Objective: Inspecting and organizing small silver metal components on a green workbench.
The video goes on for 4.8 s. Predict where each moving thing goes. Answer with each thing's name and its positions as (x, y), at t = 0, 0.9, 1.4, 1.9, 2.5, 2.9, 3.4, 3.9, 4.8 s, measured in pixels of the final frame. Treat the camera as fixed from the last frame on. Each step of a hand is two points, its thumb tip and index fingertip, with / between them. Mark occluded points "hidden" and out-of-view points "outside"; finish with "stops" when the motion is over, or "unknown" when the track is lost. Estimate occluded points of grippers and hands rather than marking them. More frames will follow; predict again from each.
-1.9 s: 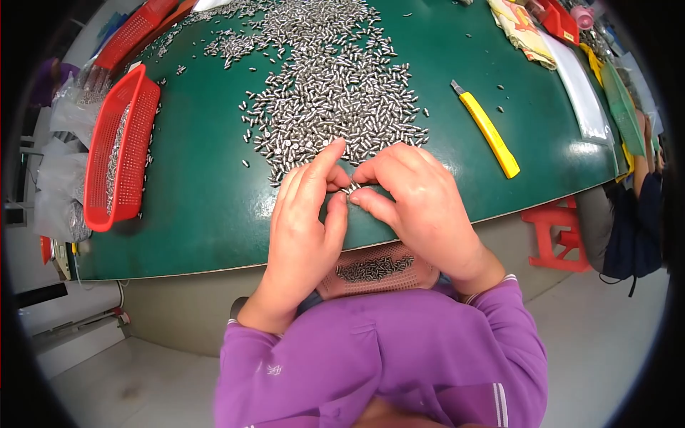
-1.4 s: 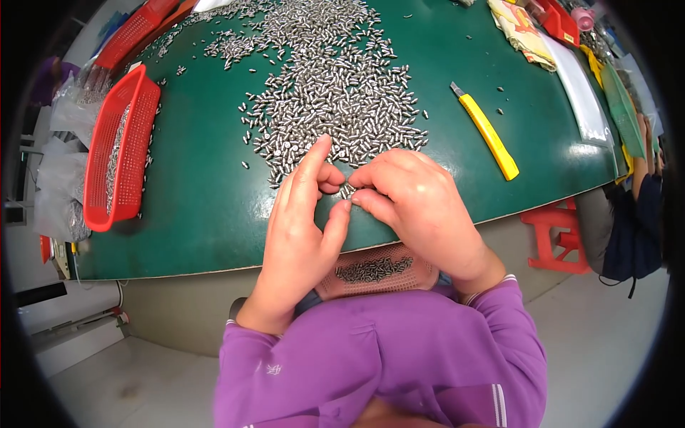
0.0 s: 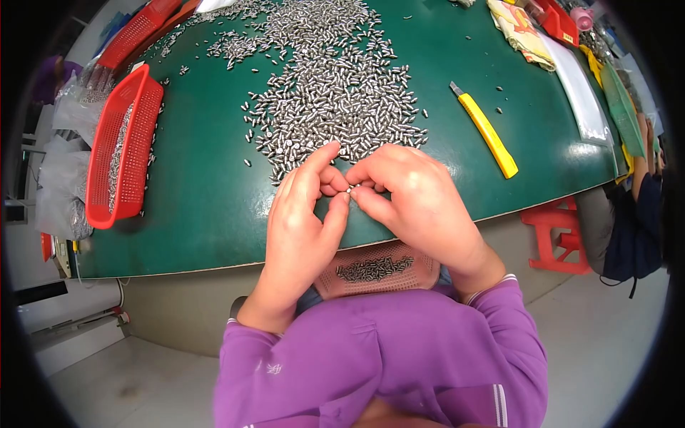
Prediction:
bunch of small silver metal pins: hidden hidden hidden hidden hidden hidden hidden (352, 184) (352, 201)
left hand: (340, 195)/(336, 145) (338, 197)/(334, 151) (335, 197)/(331, 154) (331, 199)/(331, 151) (326, 196)/(330, 150) (311, 195)/(285, 132) (349, 181)/(328, 117) (343, 199)/(331, 131) (338, 210)/(347, 149)
right hand: (362, 191)/(359, 182) (361, 196)/(362, 185) (357, 197)/(361, 188) (358, 198)/(360, 184) (358, 198)/(359, 180) (349, 207)/(346, 188) (389, 177)/(386, 148) (369, 191)/(357, 167) (372, 206)/(371, 193)

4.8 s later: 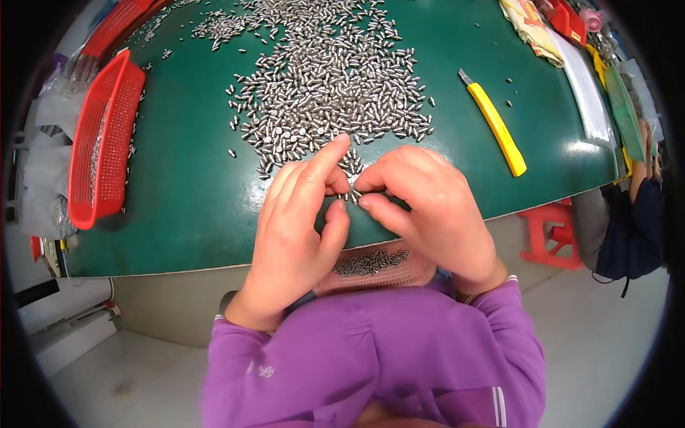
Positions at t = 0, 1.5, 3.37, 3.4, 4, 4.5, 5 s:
left hand: (333, 204)/(346, 138) (321, 201)/(336, 128) (335, 211)/(347, 148) (334, 211)/(346, 148) (333, 213)/(346, 157) (328, 213)/(341, 146) (336, 211)/(347, 142)
right hand: (372, 201)/(372, 187) (369, 204)/(370, 193) (366, 211)/(372, 198) (366, 211)/(372, 198) (365, 208)/(367, 198) (369, 216)/(365, 191) (381, 206)/(370, 182)

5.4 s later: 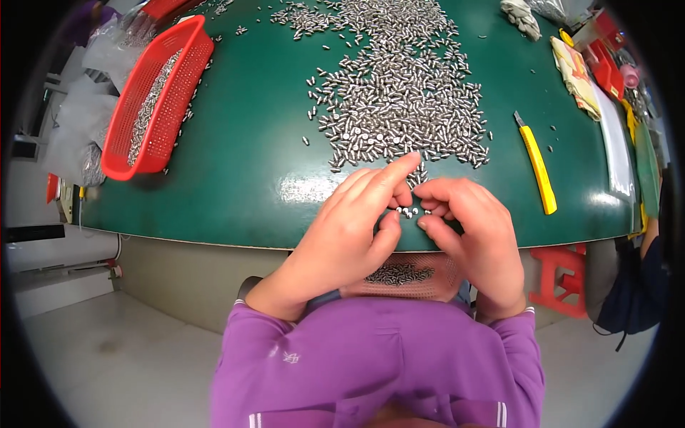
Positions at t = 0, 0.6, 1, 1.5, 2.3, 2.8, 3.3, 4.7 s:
bunch of small silver metal pins: (409, 212) (403, 212) (409, 271) hidden hidden hidden hidden hidden
bunch of small silver metal pins: hidden hidden hidden (407, 189) (408, 201) (407, 203) (408, 205) (402, 215)
left hand: (386, 212)/(417, 152) (365, 198)/(384, 132) (375, 197)/(393, 135) (393, 201)/(407, 139) (387, 204)/(411, 149) (385, 208)/(411, 153) (387, 214)/(417, 159) (387, 219)/(411, 159)
right hand: (426, 222)/(425, 191) (399, 225)/(406, 203) (418, 279)/(420, 259) (424, 199)/(426, 182) (423, 203)/(426, 189) (419, 211)/(425, 197) (423, 215)/(426, 201) (413, 225)/(420, 216)

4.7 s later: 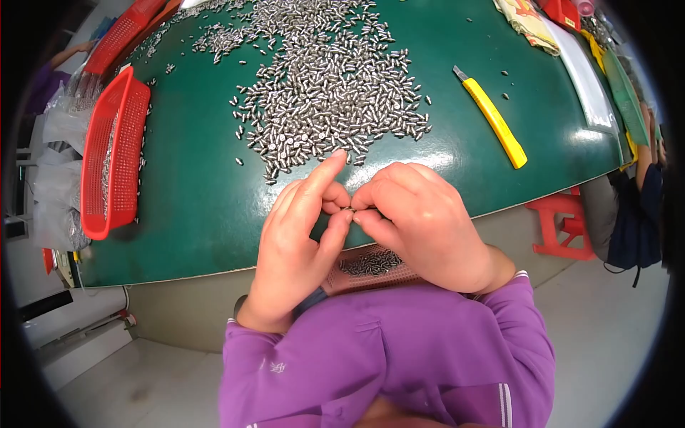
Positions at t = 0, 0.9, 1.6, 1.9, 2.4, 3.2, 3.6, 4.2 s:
bunch of small silver metal pins: (351, 211) (345, 204) (340, 208) stops
left hand: (340, 216)/(341, 151) (337, 214)/(339, 149) (334, 214)/(333, 158) (334, 213)/(334, 158) (329, 211)/(327, 157) (328, 211)/(328, 166) (329, 211)/(330, 165) (331, 212)/(321, 152)
right hand: (366, 217)/(369, 207) (358, 210)/(345, 189) (353, 210)/(337, 190) (357, 208)/(342, 187) (350, 214)/(336, 193) (348, 211)/(336, 191) (350, 209)/(337, 189) (347, 243)/(328, 196)

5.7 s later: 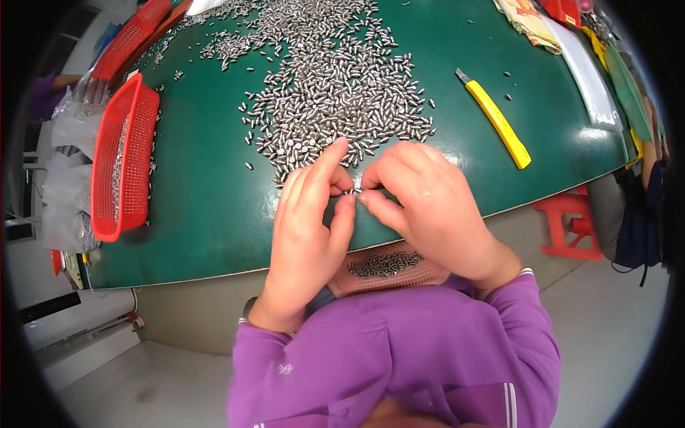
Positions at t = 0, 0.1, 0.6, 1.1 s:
left hand: (344, 197)/(341, 138) (343, 201)/(340, 141) (346, 200)/(353, 156) (346, 195)/(346, 187)

